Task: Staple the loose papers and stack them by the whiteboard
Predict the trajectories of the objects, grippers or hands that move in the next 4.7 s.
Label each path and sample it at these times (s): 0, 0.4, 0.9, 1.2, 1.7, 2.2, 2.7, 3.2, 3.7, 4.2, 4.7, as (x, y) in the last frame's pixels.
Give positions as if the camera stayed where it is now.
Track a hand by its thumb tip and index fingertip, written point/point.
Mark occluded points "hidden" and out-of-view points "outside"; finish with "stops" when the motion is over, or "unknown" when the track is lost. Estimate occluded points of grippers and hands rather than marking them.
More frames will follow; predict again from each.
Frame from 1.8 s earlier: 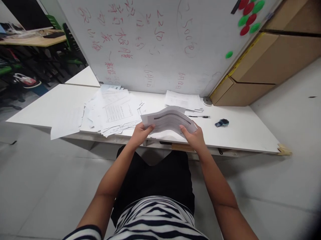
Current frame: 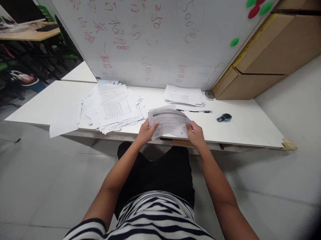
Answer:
printed sheets with dark header bar: (169, 124) (173, 120) (174, 123) (178, 130) (187, 145) (193, 137) (190, 135) (188, 138) (187, 138) (189, 133) (189, 136)
left hand: (158, 122)/(157, 118) (159, 122)/(160, 120) (162, 126)/(162, 124) (165, 131)/(166, 130) (177, 142)/(178, 138) (169, 120)/(164, 118) (169, 123)/(165, 120) (169, 121)/(165, 120) (179, 112)/(174, 109) (177, 116)/(174, 110) (177, 110)/(174, 108)
right hand: (186, 123)/(183, 124) (186, 121)/(192, 111) (182, 126)/(183, 125) (185, 140)/(187, 136) (191, 157)/(191, 152) (198, 148)/(200, 144) (197, 146)/(200, 143) (193, 148)/(194, 146) (194, 147)/(195, 145) (197, 141)/(201, 140) (193, 143)/(200, 140)

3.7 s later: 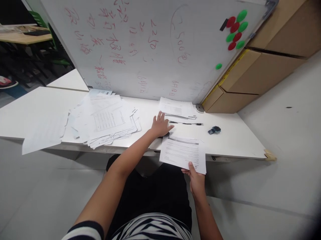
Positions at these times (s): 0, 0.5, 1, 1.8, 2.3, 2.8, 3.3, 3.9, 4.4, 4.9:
printed sheets with dark header bar: (183, 153) (185, 150) (184, 153) (210, 154) (198, 153) (198, 153) (192, 123) (176, 108) stops
left hand: (173, 125)/(168, 122) (172, 128)/(168, 123) (172, 124)/(169, 121) (172, 122)/(167, 127) (170, 120)/(167, 126) (161, 114)/(163, 119) stops
right hand: (189, 162)/(190, 159) (192, 155)/(195, 153) (188, 158)/(194, 153) (217, 162)/(223, 157) (205, 161)/(214, 154) (204, 162)/(211, 156) (197, 129)/(198, 126) (178, 113)/(179, 112) (183, 109)/(177, 116) (167, 138)/(166, 133)

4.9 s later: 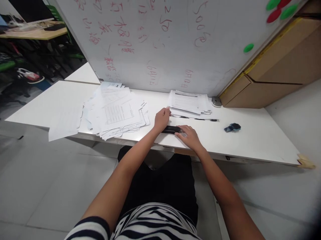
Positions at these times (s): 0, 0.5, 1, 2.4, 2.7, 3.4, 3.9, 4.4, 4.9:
black stapler: (172, 130) (173, 130) (180, 122) stops
printed sheets with table: (118, 112) (118, 112) (122, 110) (170, 146) (171, 152) (176, 147) (175, 134) (175, 141) (182, 143)
left hand: (169, 107)/(171, 115) (177, 109)/(175, 113) (140, 123)/(133, 114) (166, 162)/(171, 156) (166, 167)/(167, 157) (149, 143)/(153, 145) (160, 135)/(158, 127) (162, 138)/(162, 132) (163, 142)/(166, 135)
right hand: (176, 134)/(176, 128) (177, 132)/(178, 128) (185, 128)/(188, 123) (183, 155)/(176, 148) (180, 157)/(177, 155) (190, 149)/(186, 145) (183, 135)/(183, 131) (183, 137)/(182, 134) (185, 147)/(184, 141)

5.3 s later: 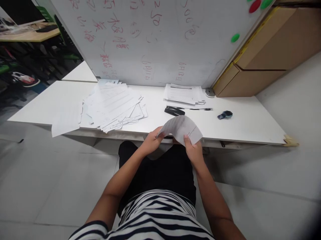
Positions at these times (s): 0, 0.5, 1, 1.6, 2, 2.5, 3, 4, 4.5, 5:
black stapler: (175, 111) (177, 112) (167, 121) stops
printed sheets with table: (180, 129) (205, 152) (190, 143) (187, 143) (184, 144) (184, 142) (184, 141) (185, 144) (189, 150) (187, 147)
left hand: (165, 132)/(168, 127) (178, 116)/(181, 107) (168, 124)/(168, 120) (168, 124)/(168, 120) (172, 124)/(170, 120) (182, 114)/(180, 106) (183, 117)/(179, 104) (167, 124)/(165, 120) stops
right hand: (185, 136)/(184, 134) (212, 159)/(212, 158) (200, 149)/(199, 147) (197, 148)/(196, 146) (194, 146)/(193, 146) (194, 146)/(193, 145) (194, 145)/(193, 145) (198, 147)/(197, 148) (203, 152)/(200, 152) (200, 150)/(198, 150)

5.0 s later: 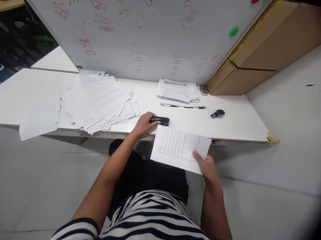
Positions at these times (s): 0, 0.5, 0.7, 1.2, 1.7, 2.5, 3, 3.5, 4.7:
printed sheets with table: (181, 149) (186, 92) (179, 86) stops
white sheets with faint print: (100, 100) (100, 100) (100, 100) (100, 100) (100, 100) (100, 97) (98, 95) (99, 98) (138, 79)
left hand: (159, 122)/(157, 119) (162, 121)/(156, 119) (162, 121)/(155, 119) (162, 122)/(155, 119) (159, 122)/(156, 113) (124, 104)/(118, 99) (116, 101)/(117, 100) (128, 100)/(117, 97) (136, 98)/(138, 98)
right hand: (194, 152)/(191, 151) (195, 99)/(193, 98) (188, 89)/(190, 89) (173, 106)/(182, 95) (171, 115)/(173, 109) unknown

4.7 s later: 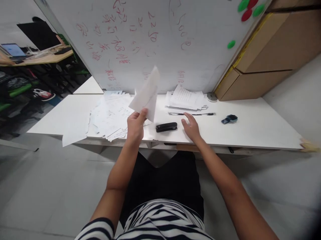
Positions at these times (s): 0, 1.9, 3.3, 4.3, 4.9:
white sheets with faint print: (146, 95) (154, 133) (150, 165) (177, 137) (177, 127)
left hand: (146, 109)/(147, 109) (130, 116)/(143, 115) (170, 145)/(174, 151) (160, 129)/(159, 126) (161, 129)/(161, 128)
right hand: (184, 120)/(184, 114) (175, 144)/(173, 143) (177, 154)/(171, 158) (191, 139)/(191, 135) (186, 135)/(188, 130)

